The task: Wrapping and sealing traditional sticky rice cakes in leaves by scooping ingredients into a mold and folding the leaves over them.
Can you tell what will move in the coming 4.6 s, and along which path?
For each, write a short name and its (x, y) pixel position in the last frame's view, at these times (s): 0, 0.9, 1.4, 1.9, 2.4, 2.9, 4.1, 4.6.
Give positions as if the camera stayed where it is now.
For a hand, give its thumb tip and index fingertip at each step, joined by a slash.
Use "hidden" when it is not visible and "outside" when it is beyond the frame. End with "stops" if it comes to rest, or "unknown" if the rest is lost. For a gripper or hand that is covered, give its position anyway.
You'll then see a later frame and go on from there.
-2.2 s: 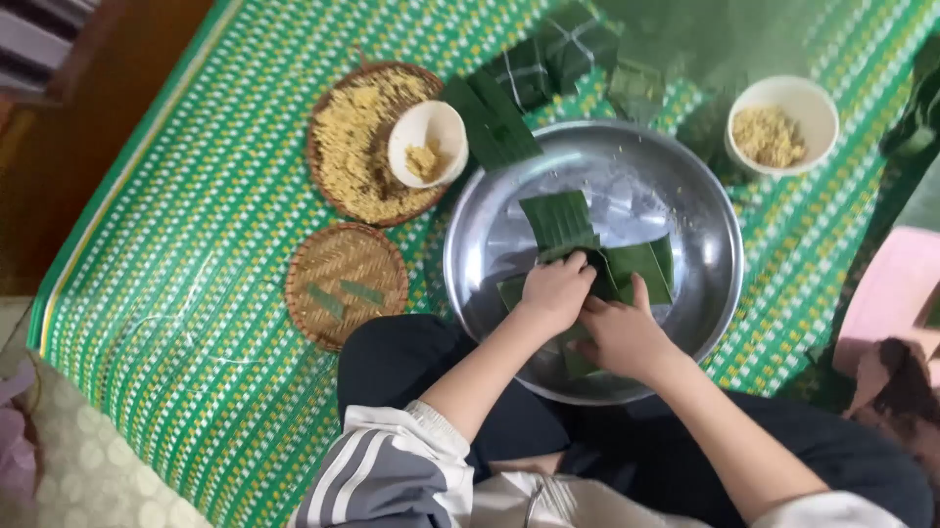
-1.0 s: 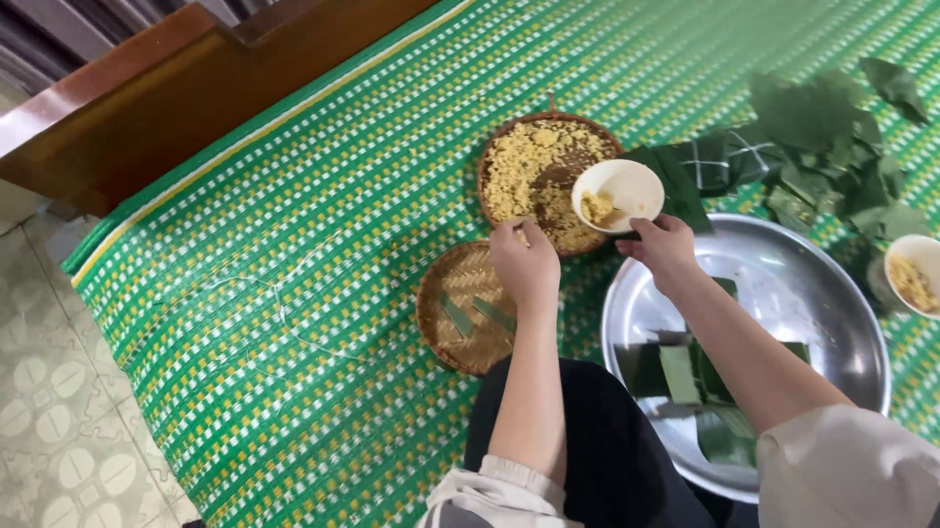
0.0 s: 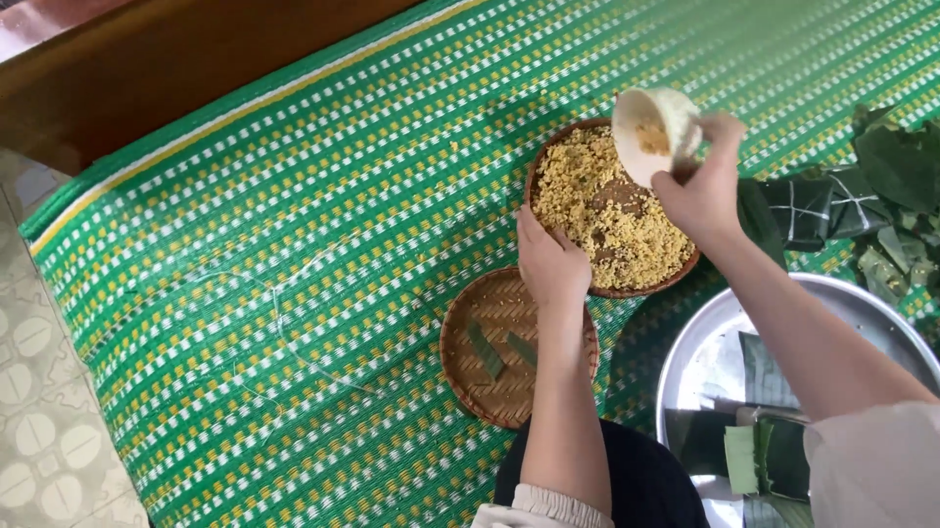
white floral ceramic bowl: (655, 136) (645, 146) (612, 193) (620, 197) (875, 287) outside outside outside
left hand: (557, 235)/(523, 210) (567, 253)/(532, 209) (569, 250)/(548, 204) (577, 223)/(558, 189) (624, 247)/(615, 245) (804, 491)/(798, 481) (758, 469)/(765, 441) (758, 471)/(762, 443)
right hand: (668, 175)/(704, 121) (674, 181)/(676, 117) (627, 228)/(653, 173) (632, 227)/(657, 213) (891, 337)/(869, 303) outside outside outside

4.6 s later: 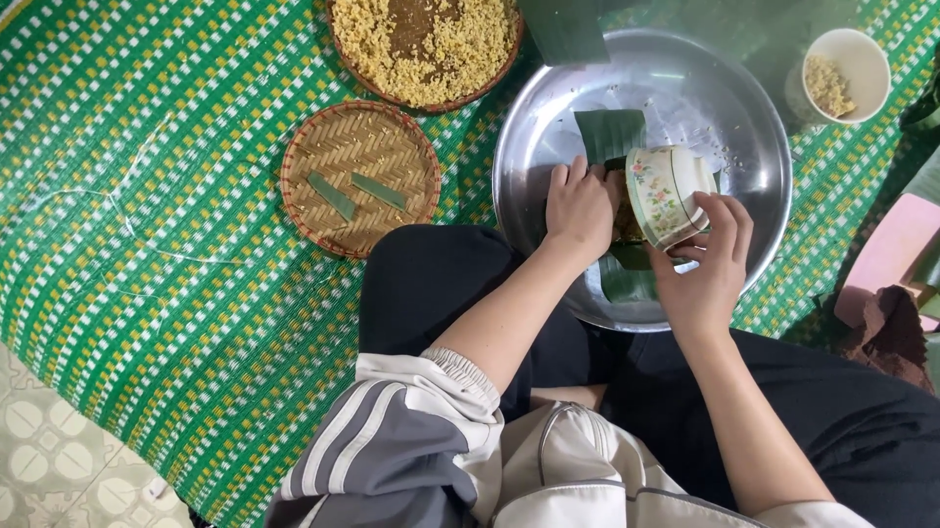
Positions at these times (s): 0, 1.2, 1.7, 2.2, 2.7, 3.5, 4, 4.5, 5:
white floral ceramic bowl: (671, 195) (722, 182) (743, 110) outside outside outside outside (700, 170) (652, 192)
left hand: (604, 215)/(605, 189) (620, 226)/(619, 225) (623, 128)/(603, 144) outside (368, 1)/outside outside outside (573, 121)/(579, 122) (553, 169)/(555, 167)
right hand: (654, 237)/(706, 194) (701, 232)/(780, 190) (729, 164)/(799, 112) outside outside outside outside (707, 211)/(715, 181) (632, 244)/(680, 185)

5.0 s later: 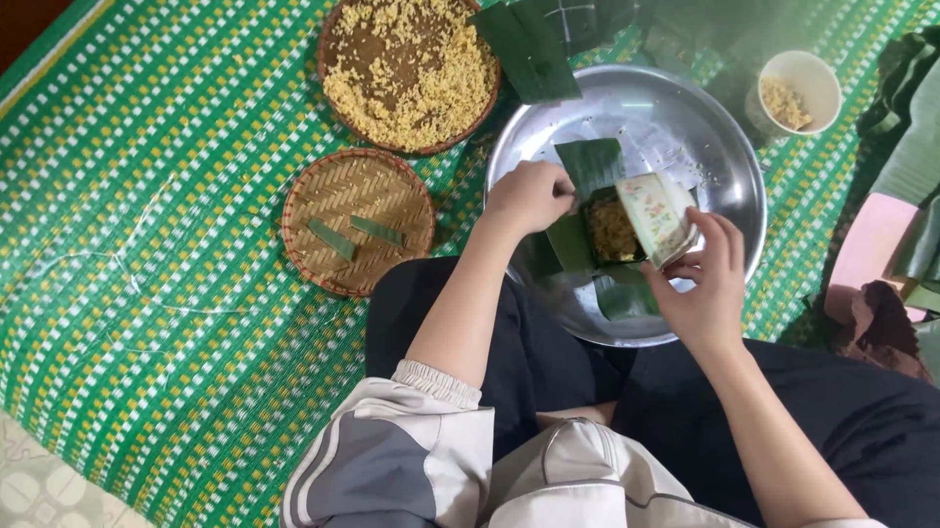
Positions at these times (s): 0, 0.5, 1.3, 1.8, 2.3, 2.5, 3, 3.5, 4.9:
white floral ceramic bowl: (658, 216) (635, 218) (388, 22) (425, 4) stops
left hand: (563, 204)/(564, 201) (442, 141)/(457, 159) (414, 138)/(409, 139) (421, 133)/(419, 133) (415, 123)/(428, 131) (425, 118)/(428, 124) (353, 77)/(357, 72) (357, 77)/(358, 77) (435, 66)/(435, 59)
right hand: (651, 270)/(693, 212) (645, 270)/(674, 213) (437, 44)/(457, 9) (479, 148)/(511, 103) (494, 139)/(510, 135) (486, 131)/(487, 131) (395, 20)/(408, 19) (378, 67)/(362, 11) (804, 106)/(867, 110)

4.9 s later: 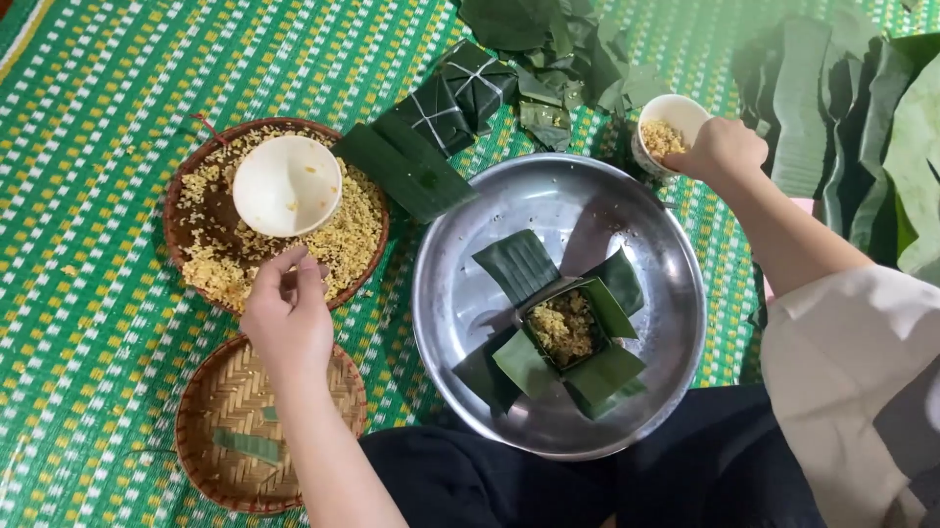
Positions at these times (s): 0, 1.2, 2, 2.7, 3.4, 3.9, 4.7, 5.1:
left hand: (310, 266)/(307, 254) (316, 275)/(310, 266) (305, 284)/(299, 278) (313, 277)/(302, 274) (283, 280)/(283, 272) (287, 281)/(284, 270) (296, 288)/(290, 277) (299, 290)/(292, 282)
right hand: (665, 164)/(715, 156) (686, 154)/(716, 166) (564, 334)/(569, 320) (551, 333)/(558, 341) (659, 163)/(668, 155) (658, 142)/(667, 144) (604, 320)/(599, 307) (552, 341)/(549, 326)

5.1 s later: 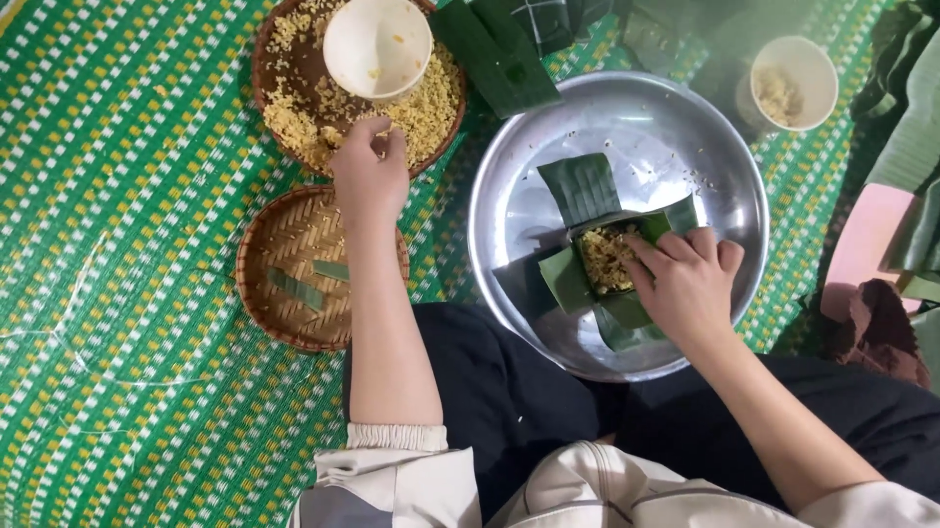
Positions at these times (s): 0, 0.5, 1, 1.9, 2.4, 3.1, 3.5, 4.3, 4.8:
white floral ceramic bowl: (378, 47) (378, 47) (378, 47) outside (343, 39) outside (377, 22) (376, 52) (376, 57)
left hand: (397, 131)/(389, 124) (394, 129)/(391, 142) (302, 104)/(269, 88) (288, 114)/(260, 103) (278, 123)/(269, 111) (255, 116)/(273, 90) (246, 108)/(275, 75) (298, 106)/(270, 104) (293, 103)/(286, 108)
right hand: (628, 254)/(629, 239) (628, 263)/(630, 250) (577, 165)/(583, 158) outside (374, 40)/(323, 62) outside/(360, 22) (385, 19)/(355, 57) (393, 75)/(346, 29) (372, 88)/(367, 13)

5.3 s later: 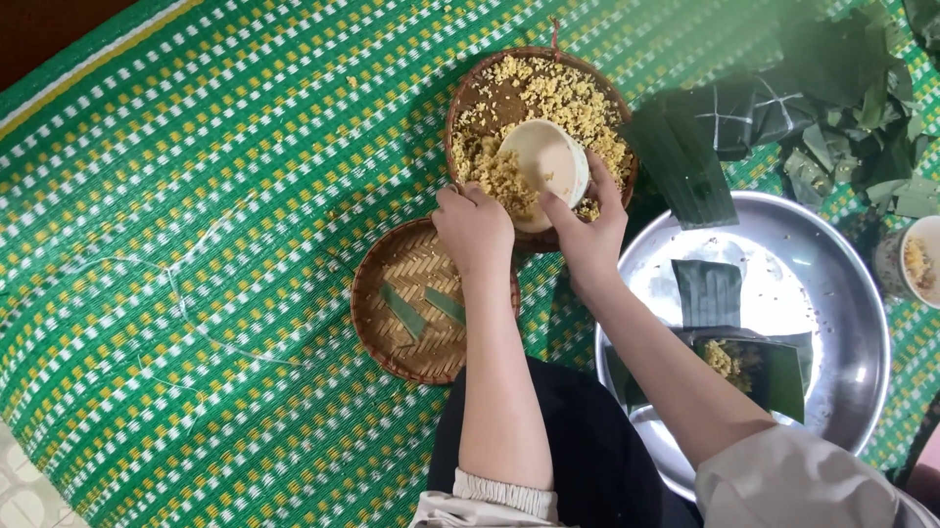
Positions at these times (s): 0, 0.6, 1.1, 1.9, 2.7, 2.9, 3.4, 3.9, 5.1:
white floral ceramic bowl: (540, 175) (667, 176) (825, 386) (836, 428) (799, 436) (802, 436) (837, 420) (809, 392) (805, 334)
left hand: (466, 189)/(455, 192) (470, 172)/(426, 167) (705, 382)/(701, 375) (699, 517)/(716, 514) outside outside (746, 450)/(740, 441) (709, 390)/(713, 374) (722, 385)/(712, 378)
right hand: (544, 193)/(591, 152) (678, 201)/(695, 184) (839, 421)/(881, 407) (795, 443)/(893, 435) (783, 472)/(819, 439) (783, 475)/(823, 439) (802, 438)/(891, 426) (789, 417)/(871, 401) (801, 373)/(867, 351)

